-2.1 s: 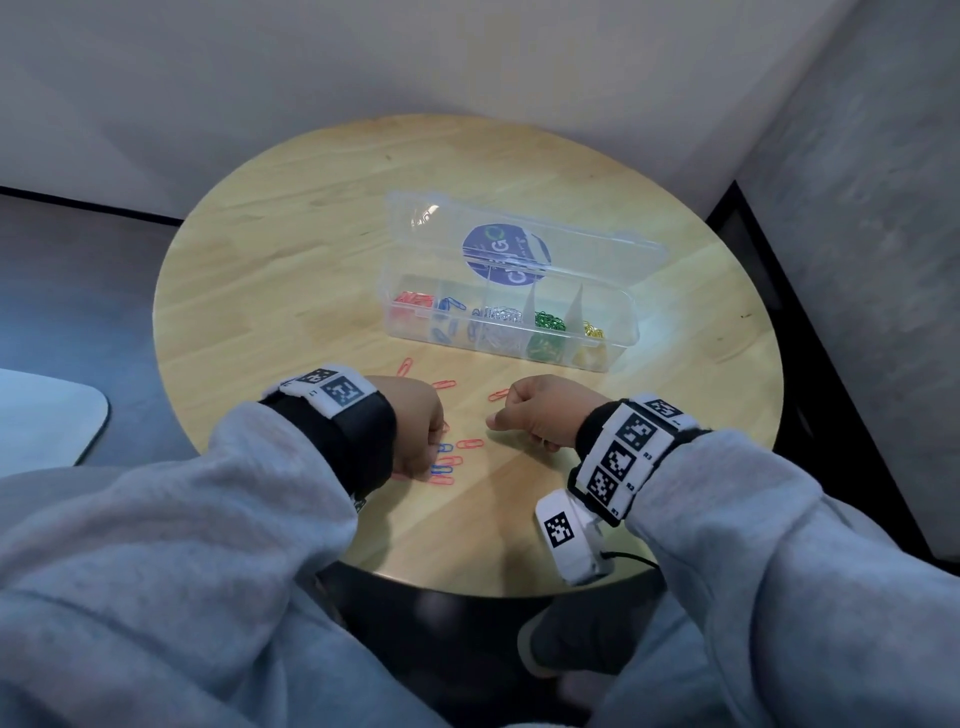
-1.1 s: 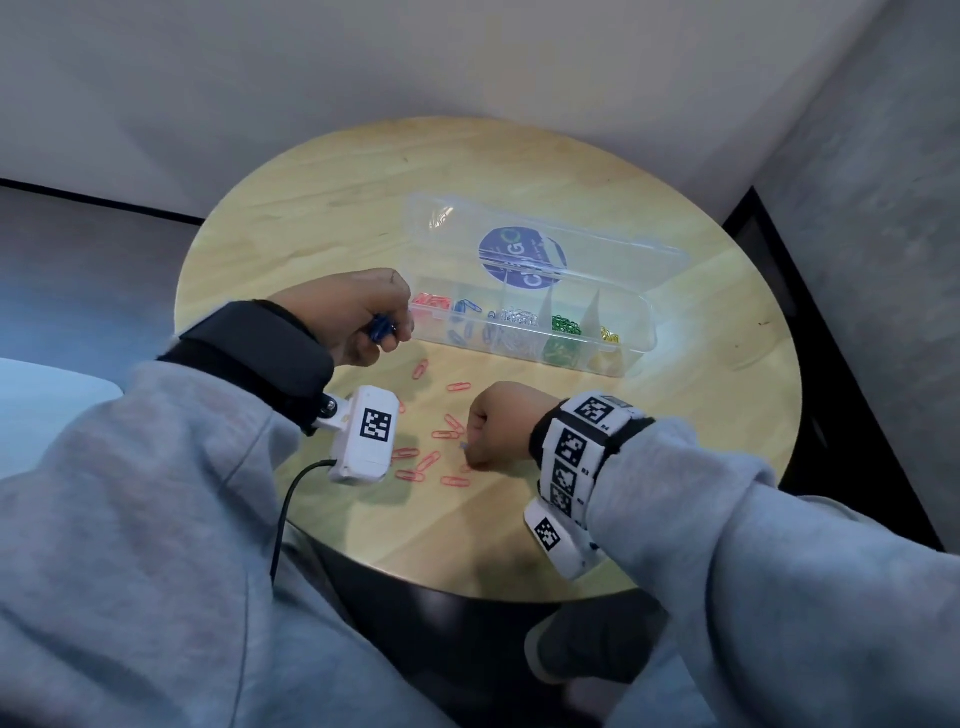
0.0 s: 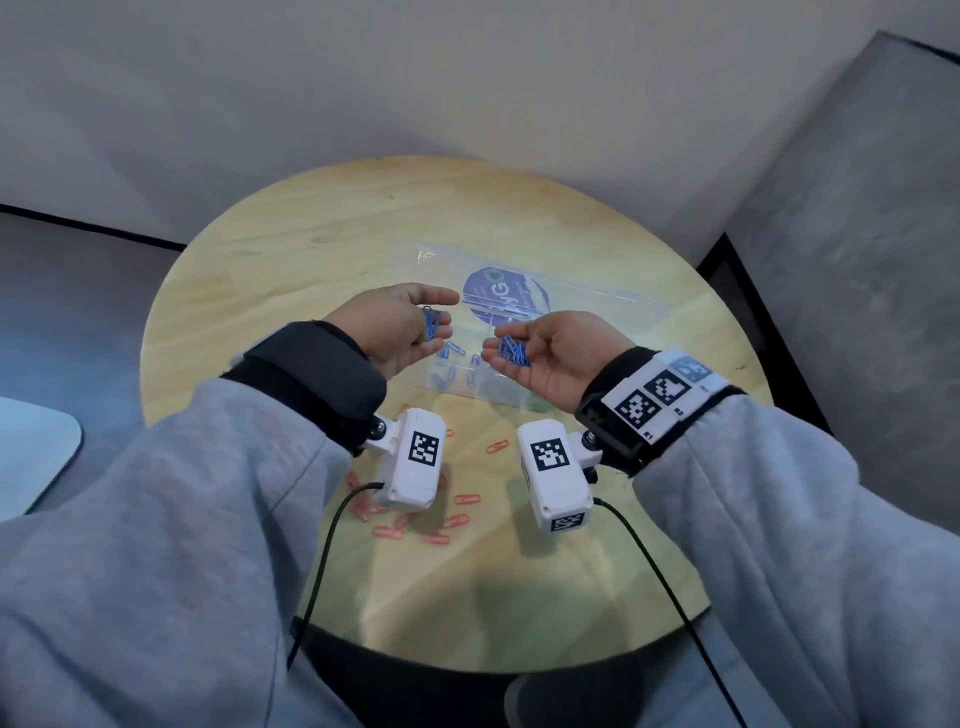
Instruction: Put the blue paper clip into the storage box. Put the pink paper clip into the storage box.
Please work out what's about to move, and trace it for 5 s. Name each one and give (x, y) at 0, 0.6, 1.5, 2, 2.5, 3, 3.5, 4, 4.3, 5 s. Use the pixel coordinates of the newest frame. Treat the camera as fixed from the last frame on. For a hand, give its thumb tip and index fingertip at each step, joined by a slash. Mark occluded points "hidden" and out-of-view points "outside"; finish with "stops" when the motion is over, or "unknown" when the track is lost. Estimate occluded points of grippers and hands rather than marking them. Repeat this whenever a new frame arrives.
bunch of blue paper clips: (430, 323) (453, 353) stops
bunch of blue paper clips: (513, 350) (466, 357) stops
bunch of pink paper clips: hidden hidden hidden hidden hidden (506, 437) (495, 453) (484, 469) (480, 463) (472, 451)
left hand: (415, 341)/(457, 304) (427, 326)/(456, 315) (404, 424)/(404, 423) (386, 395)/(382, 378) (350, 430)/(372, 423) (363, 447)/(377, 451) (363, 400)/(352, 379) (352, 424)/(353, 431) (335, 466)/(351, 464) (358, 429)/(351, 410)
right hand: (528, 356)/(492, 334) (509, 337)/(484, 317) (498, 444)/(493, 447) (502, 445)/(486, 438) (492, 444)/(497, 449) (479, 413)/(480, 422) (444, 445)/(440, 440) (470, 450)/(465, 446) (461, 473)/(452, 471) (436, 490)/(438, 490)

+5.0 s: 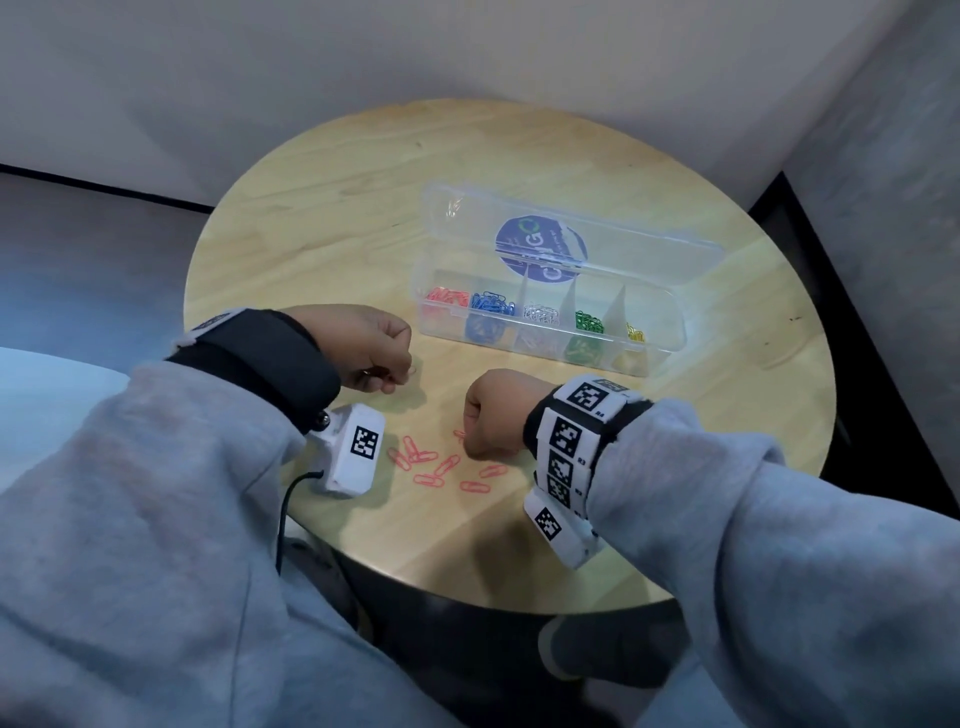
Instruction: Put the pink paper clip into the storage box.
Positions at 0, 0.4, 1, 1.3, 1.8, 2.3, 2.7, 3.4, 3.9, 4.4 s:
bunch of pink paper clips: hidden hidden hidden hidden hidden (437, 381) (409, 344) hidden hidden hidden
bunch of pink paper clips: (511, 402) (506, 395) (536, 420) (520, 417) (523, 408) (526, 399) (558, 399) (555, 414) (553, 424) (554, 421)
left hand: (396, 380)/(389, 360) (386, 366)/(422, 377) (391, 458)/(421, 441) (401, 458)/(417, 446) (411, 457)/(415, 445) (439, 402)/(428, 381) (426, 336)/(434, 331) (426, 392)/(440, 410) (434, 431)/(428, 431) (460, 469)/(428, 452)
right hand: (474, 441)/(476, 441) (506, 410)/(514, 403) (532, 411)/(523, 406) (524, 415)/(518, 415) (472, 446)/(465, 439) (523, 408)/(527, 395) (543, 379)/(533, 380) (536, 414)/(522, 406) (541, 414)/(520, 415) (487, 479)/(509, 446)

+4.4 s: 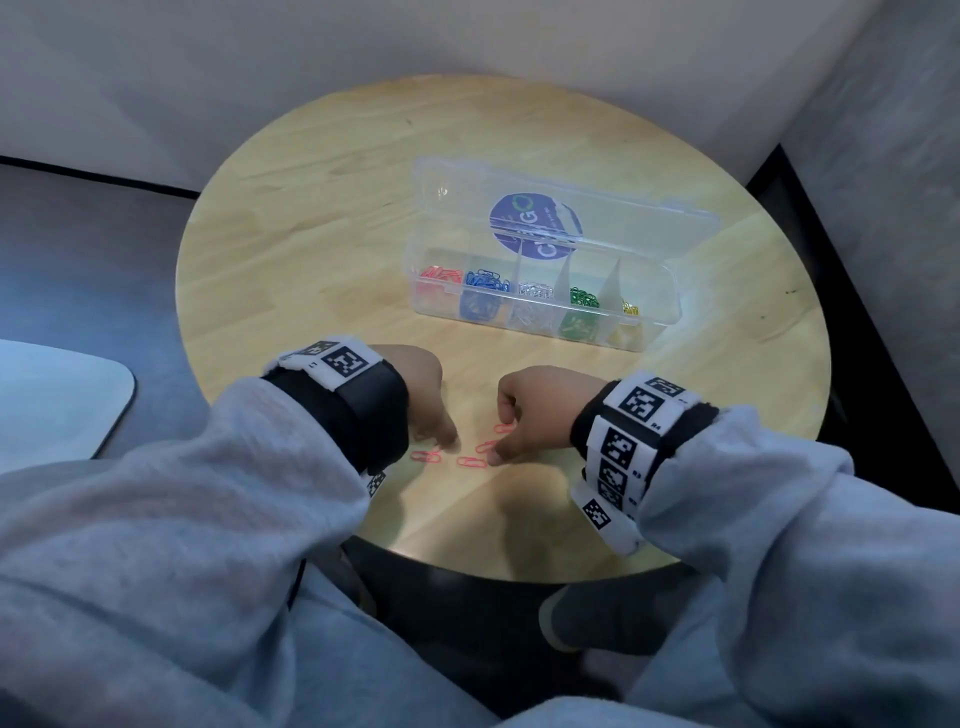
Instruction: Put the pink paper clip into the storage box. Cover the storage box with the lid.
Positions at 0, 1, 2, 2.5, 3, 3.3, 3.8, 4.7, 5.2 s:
bunch of pink paper clips: hidden hidden hidden (435, 457) (426, 387) (420, 342) (410, 259) (436, 265) (436, 265)
bunch of pink paper clips: (549, 396) (551, 390) (510, 424) (491, 440) (501, 428) (511, 412) (492, 351) (460, 247) (453, 257)
left hand: (457, 445)/(425, 429) (442, 383)/(440, 376) (443, 435)/(441, 424) (432, 461)/(434, 447) (442, 452)/(439, 440) (444, 442)/(437, 438) (404, 249)/(406, 248) (412, 175)/(428, 188) (415, 140)/(425, 120)
right hand: (483, 454)/(506, 422) (528, 386)/(527, 373) (466, 461)/(478, 457) (484, 443)/(501, 439) (493, 433)/(515, 431) (506, 418)/(521, 417) (527, 342)/(506, 325) (474, 257)/(449, 232) (566, 188)/(538, 178)

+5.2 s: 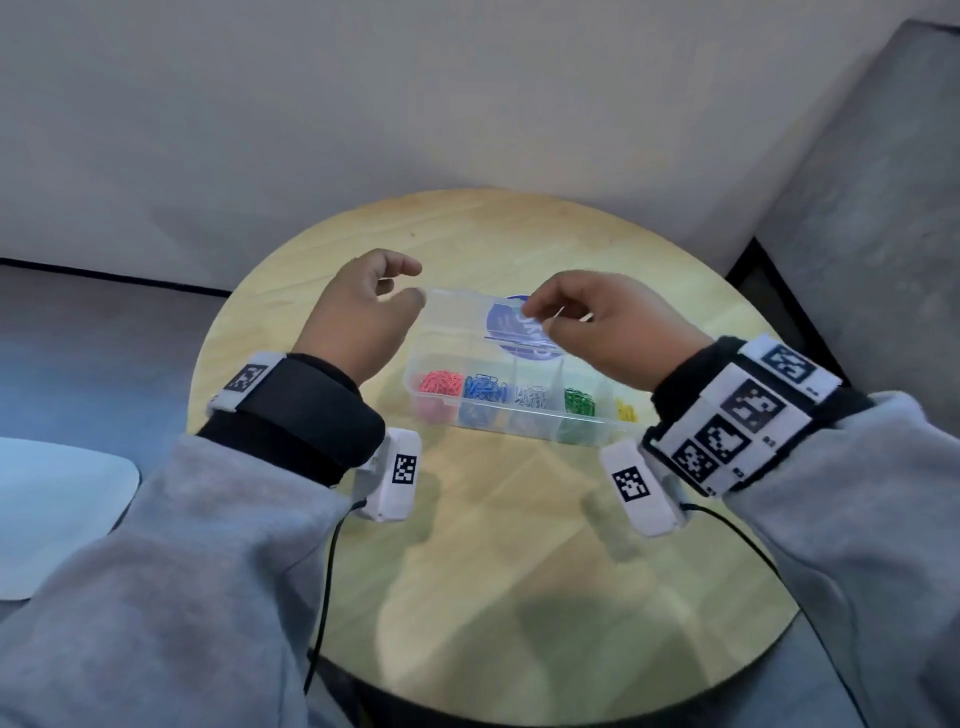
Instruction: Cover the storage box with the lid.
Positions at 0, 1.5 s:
left hand: (413, 283)/(422, 264) (455, 400)/(449, 380)
right hand: (551, 322)/(525, 313) (623, 427)/(614, 389)

